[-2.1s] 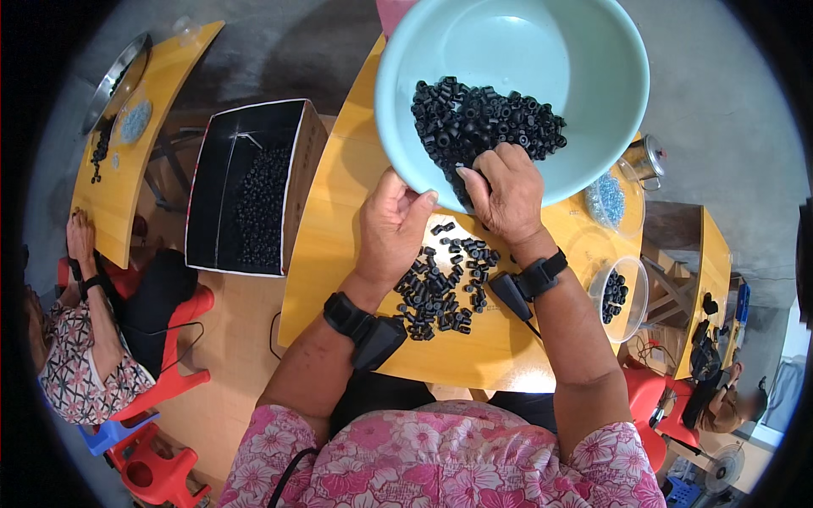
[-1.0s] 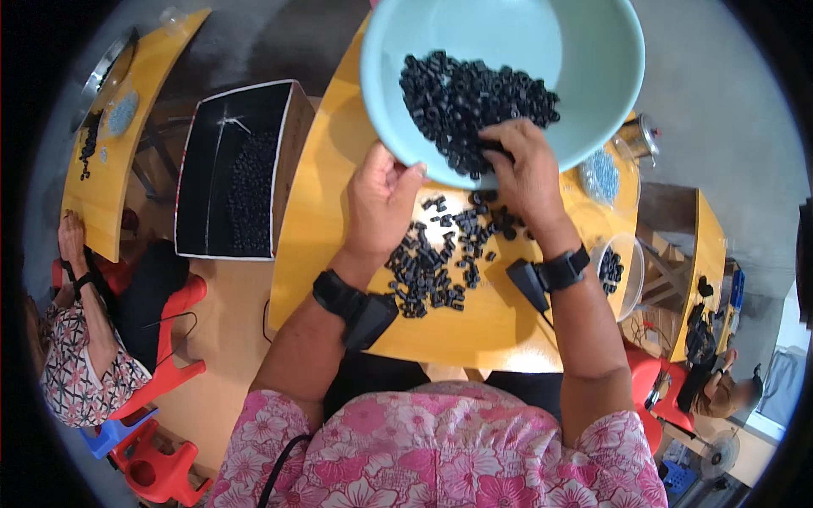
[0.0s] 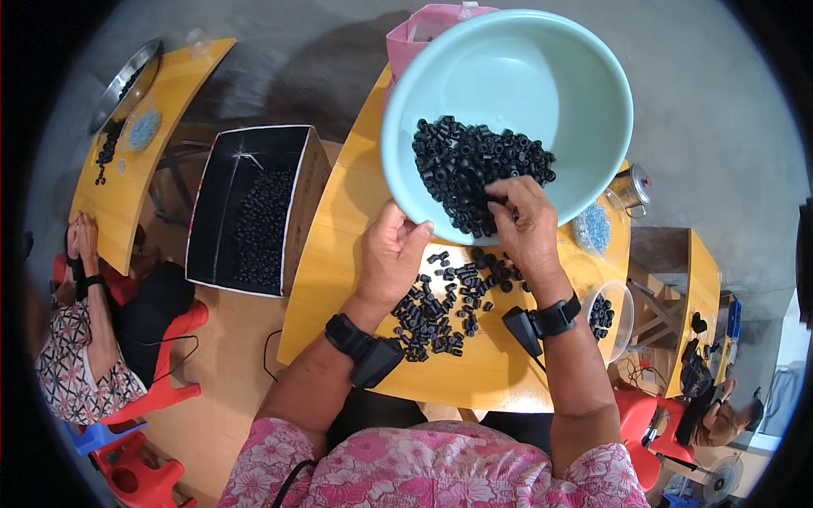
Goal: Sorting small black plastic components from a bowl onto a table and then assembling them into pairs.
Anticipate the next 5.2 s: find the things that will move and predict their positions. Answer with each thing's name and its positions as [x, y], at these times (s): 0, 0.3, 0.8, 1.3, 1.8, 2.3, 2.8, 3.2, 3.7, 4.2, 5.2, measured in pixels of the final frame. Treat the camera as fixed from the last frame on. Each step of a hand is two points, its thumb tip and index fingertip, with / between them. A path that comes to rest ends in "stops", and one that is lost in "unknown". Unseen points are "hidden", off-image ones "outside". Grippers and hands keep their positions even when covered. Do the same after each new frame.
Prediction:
bunch of black plastic rings: hidden hidden hidden hidden hidden hidden hidden hidden hidden [479, 203] [499, 225]
right hand: [497, 210]/[493, 192] [468, 189]/[470, 146] [455, 194]/[448, 170] [477, 188]/[467, 159] [477, 188]/[464, 158] [479, 194]/[465, 158] [489, 187]/[478, 151] [467, 207]/[461, 175] [491, 207]/[476, 174] [483, 210]/[458, 187] [501, 234]/[493, 214]

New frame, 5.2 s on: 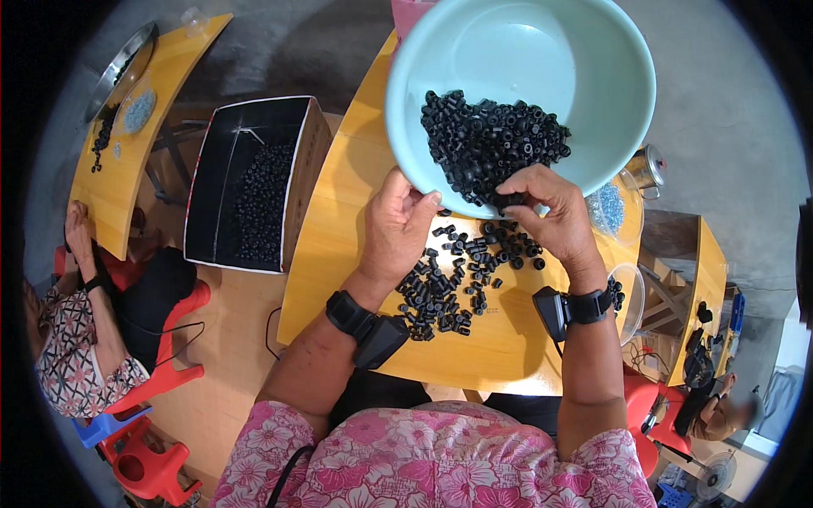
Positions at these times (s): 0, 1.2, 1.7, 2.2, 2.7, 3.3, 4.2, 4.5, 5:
bunch of black plastic rings: hidden hidden hidden hidden [512, 164] [497, 162] hidden hidden [526, 220]
right hand: [513, 209]/[505, 188] [506, 221]/[505, 200] [533, 179]/[536, 147] [512, 176]/[508, 150] [508, 176]/[506, 156] [493, 173]/[494, 153] [497, 172]/[487, 153] [493, 174]/[481, 161] [525, 229]/[520, 212]

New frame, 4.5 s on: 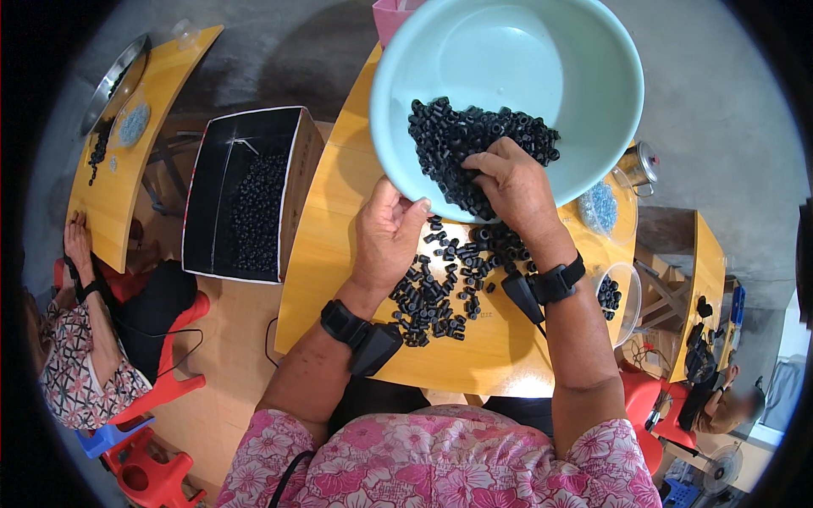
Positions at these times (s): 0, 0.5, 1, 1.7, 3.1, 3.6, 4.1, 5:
bunch of black plastic rings: hidden [519, 221] [511, 239] hidden hidden hidden hidden hidden
right hand: [485, 176]/[472, 164] [519, 230]/[513, 213] [519, 251]/[516, 231] [509, 212]/[504, 195] [514, 206]/[509, 193] [515, 201]/[510, 190] [513, 204]/[510, 195] [522, 210]/[515, 204]

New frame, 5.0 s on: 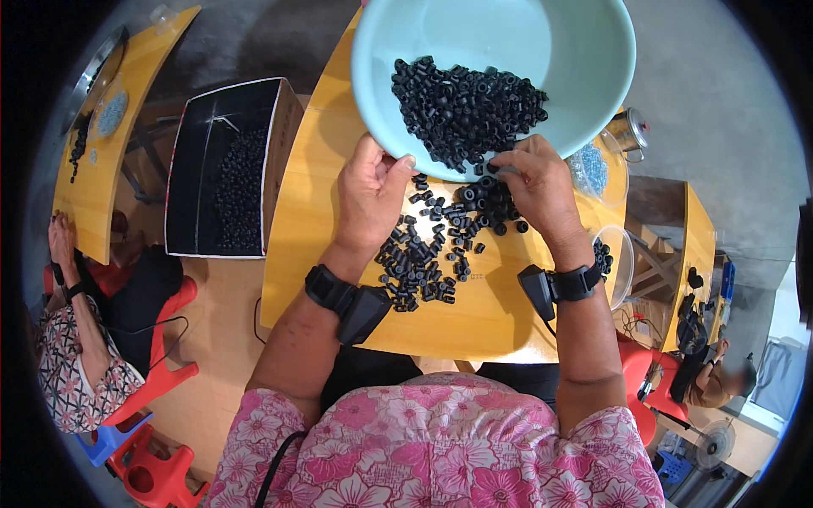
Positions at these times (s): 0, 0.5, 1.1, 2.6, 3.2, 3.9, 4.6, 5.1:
right hand: [507, 171]/[500, 165] [482, 204]/[477, 180] [527, 150]/[521, 142] [518, 133]/[514, 118] [509, 134]/[507, 119] [500, 146]/[489, 126] [514, 218]/[517, 200] [487, 133]/[481, 115]

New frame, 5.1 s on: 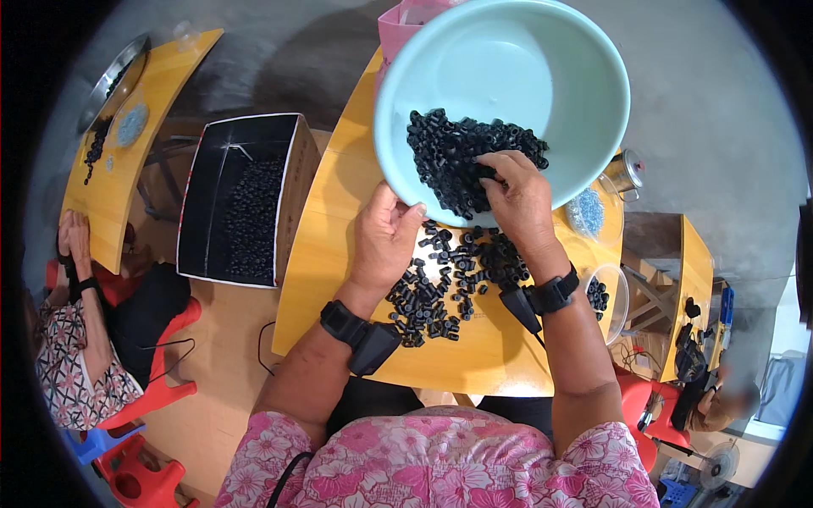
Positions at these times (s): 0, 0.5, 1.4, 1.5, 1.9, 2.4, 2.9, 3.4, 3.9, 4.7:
bunch of black plastic rings: hidden hidden hidden hidden hidden hidden [462, 163] [462, 164] [463, 165] [516, 249]
right hand: [491, 181]/[486, 163] [482, 178]/[477, 163] [516, 250]/[510, 238] [519, 249]/[512, 236] [477, 179]/[468, 155] [464, 166]/[454, 140] [466, 171]/[460, 152] [466, 173]/[457, 153] [468, 178]/[462, 158] [520, 258]/[517, 240]

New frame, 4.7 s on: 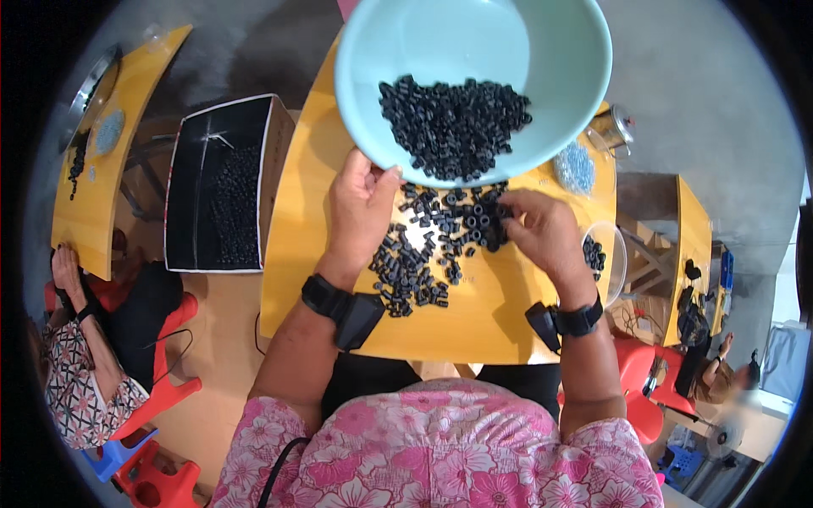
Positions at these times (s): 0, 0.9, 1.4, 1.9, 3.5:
right hand: [510, 221]/[505, 202] [448, 129]/[431, 115] [439, 130]/[428, 122] [447, 134]/[438, 122] [491, 107]/[491, 95]

